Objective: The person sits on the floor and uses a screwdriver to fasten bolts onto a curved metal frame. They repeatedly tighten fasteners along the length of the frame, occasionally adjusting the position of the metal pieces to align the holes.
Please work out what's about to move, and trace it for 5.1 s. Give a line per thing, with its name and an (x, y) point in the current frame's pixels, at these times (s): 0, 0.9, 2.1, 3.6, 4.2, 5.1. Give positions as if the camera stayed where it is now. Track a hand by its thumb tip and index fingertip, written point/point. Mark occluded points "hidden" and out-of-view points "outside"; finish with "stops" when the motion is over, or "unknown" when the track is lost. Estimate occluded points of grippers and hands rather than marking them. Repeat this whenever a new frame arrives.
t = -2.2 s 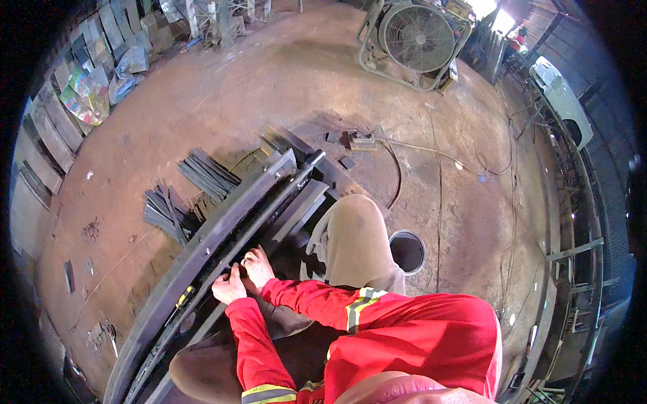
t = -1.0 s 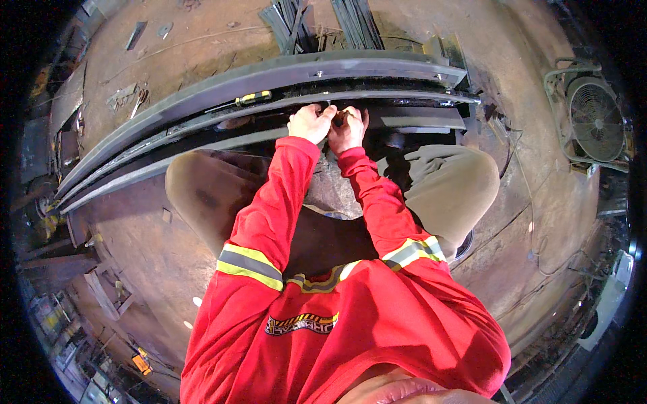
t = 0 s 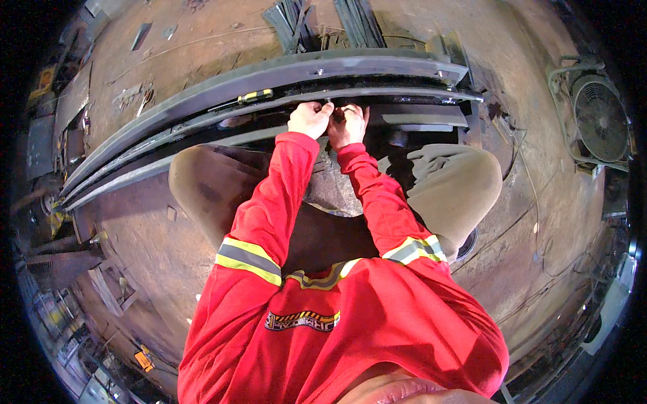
yellow and black screwdriver: (241, 99) (241, 99) (241, 99) (213, 93) (259, 123) (272, 121)
left hand: (330, 106)/(319, 112) (332, 107)/(322, 116) (335, 104)/(322, 112) (211, 85)/(208, 65) (248, 132)/(244, 125) (263, 128)/(259, 120)
right hand: (327, 116)/(336, 113) (328, 117)/(335, 119) (330, 118)/(340, 117) (322, 116)/(335, 106) (330, 114)/(342, 103) (335, 114)/(345, 104)

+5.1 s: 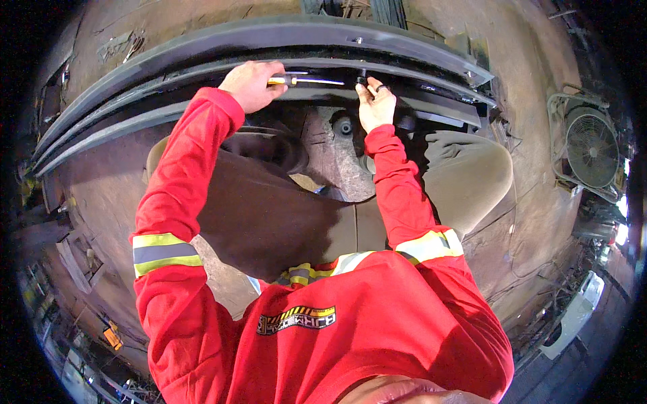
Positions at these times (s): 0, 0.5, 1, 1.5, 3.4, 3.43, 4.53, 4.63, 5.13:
yellow and black screwdriver: (294, 81) (308, 79) (305, 85) (309, 86) (311, 81) (310, 80) (410, 94) (406, 91) (396, 94)
left hand: (283, 87)/(278, 77) (296, 88)/(290, 78) (298, 93)/(292, 83) (307, 91)/(297, 95) (313, 83)/(296, 81) (312, 82)/(297, 80) (432, 110)/(419, 92) (432, 115)/(421, 96) (430, 121)/(423, 108)
right hand: (357, 87)/(368, 79) (352, 86)/(362, 77) (352, 85)/(361, 77) (355, 85)/(364, 76) (357, 91)/(358, 59) (357, 90)/(358, 59) (364, 77)/(352, 62) (371, 80)/(355, 64) (368, 90)/(367, 66)

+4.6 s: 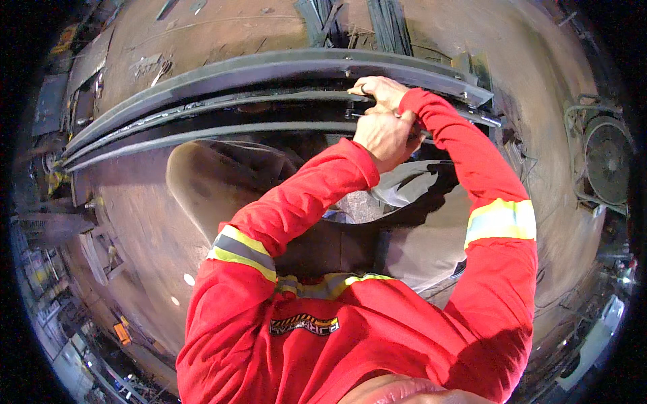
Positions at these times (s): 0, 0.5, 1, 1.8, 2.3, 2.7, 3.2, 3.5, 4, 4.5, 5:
yellow and black screwdriver: (391, 116) (391, 120) (359, 116) (272, 112) (296, 121) (304, 121) (307, 119) (312, 116) (313, 118) (368, 119) (390, 122)
small black threaded fitting: (350, 112) (353, 112) (353, 113) (365, 112) (359, 115) (356, 116) (356, 116) (356, 116) (349, 114) (344, 115) (351, 112)
left hand: (418, 139)/(407, 120) (424, 145)/(419, 132) (434, 142)/(434, 132) (285, 142)/(282, 128) (286, 130)/(287, 115) (297, 127)/(295, 116) (301, 124)/(299, 114) (305, 119)/(306, 111) (316, 119)/(314, 107) (404, 126)/(396, 130) (442, 129)/(434, 118)
right hand: (365, 108)/(350, 93) (361, 118)/(361, 94) (356, 120)/(358, 97) (362, 117)/(360, 91) (361, 118)/(358, 92) (359, 120)/(356, 92) (359, 120)/(357, 92) (359, 120)/(357, 93) (360, 119)/(356, 92) (364, 98)/(360, 93) (357, 111)/(368, 95)

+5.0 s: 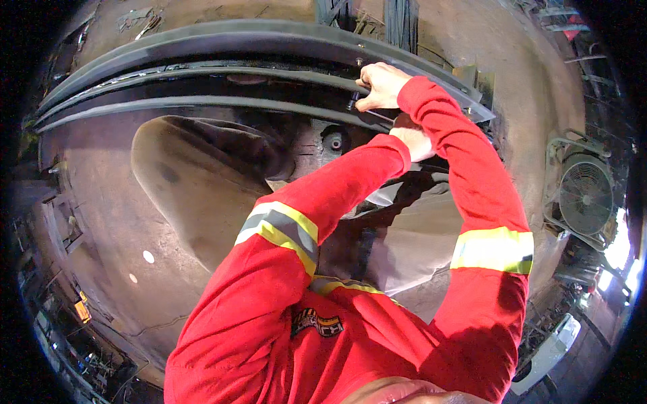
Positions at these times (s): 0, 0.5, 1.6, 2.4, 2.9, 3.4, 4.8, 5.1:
yellow and black screwdriver: (390, 121) hidden (401, 182) (297, 100) (307, 96) (321, 100) (394, 117) (375, 113)
left hand: (444, 140)/(436, 127) (439, 145)/(442, 130) (378, 182)/(389, 172) (289, 107)/(286, 94) (301, 103)/(297, 93) (322, 102)/(330, 84) (433, 134)/(429, 125) (427, 151)/(425, 135)
right hand: (361, 103)/(375, 89) (357, 108)/(362, 85) stops

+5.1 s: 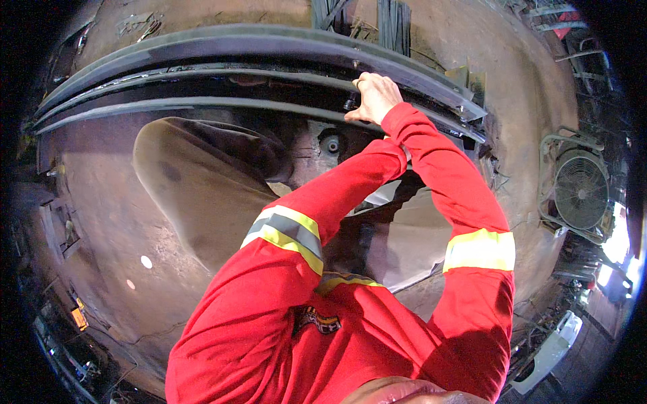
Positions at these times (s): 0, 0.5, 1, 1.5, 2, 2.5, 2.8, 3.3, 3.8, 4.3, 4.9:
yellow and black screwdriver: (371, 112) (330, 105) (270, 99) (294, 97) (295, 97) (294, 97) (293, 96) (294, 102) (293, 98) (292, 100) (298, 101)
left hand: (422, 150)/(420, 135) (426, 186)/(436, 175) (251, 99)/(256, 81) (272, 92)/(276, 89) (272, 91)/(275, 89) (271, 90)/(275, 89) (272, 85)/(275, 87) (271, 88)/(274, 90) (271, 91)/(274, 90) (271, 90)/(275, 90) (282, 91)/(277, 99)

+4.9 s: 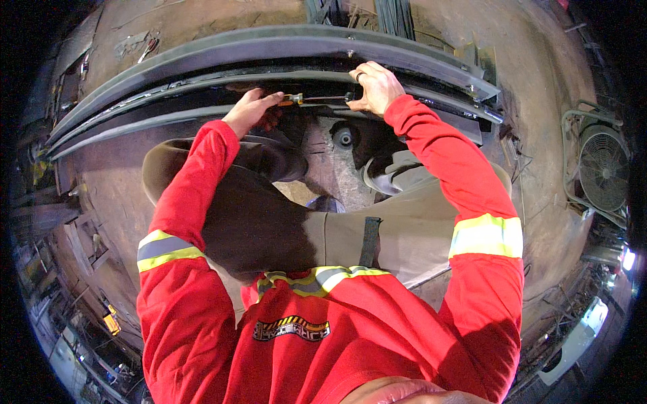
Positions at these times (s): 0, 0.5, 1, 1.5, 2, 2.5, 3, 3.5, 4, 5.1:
yellow and black screwdriver: (299, 99) (305, 98) (383, 114) (391, 109) (360, 103) (325, 99) (288, 96) (299, 97) stops
left hand: (281, 92)/(278, 100) (287, 97)/(288, 92) (395, 143)/(398, 119) (433, 124)/(431, 111) (426, 133)/(429, 121) (339, 159)/(349, 146) (283, 105)/(267, 100) (296, 103)/(282, 95) (297, 101)/(282, 98) (297, 100)/(291, 94)
right hand: (352, 103)/(354, 77) (354, 102)/(353, 74) (365, 90)/(358, 76) (356, 93)/(364, 82) (353, 102)/(353, 78) stops

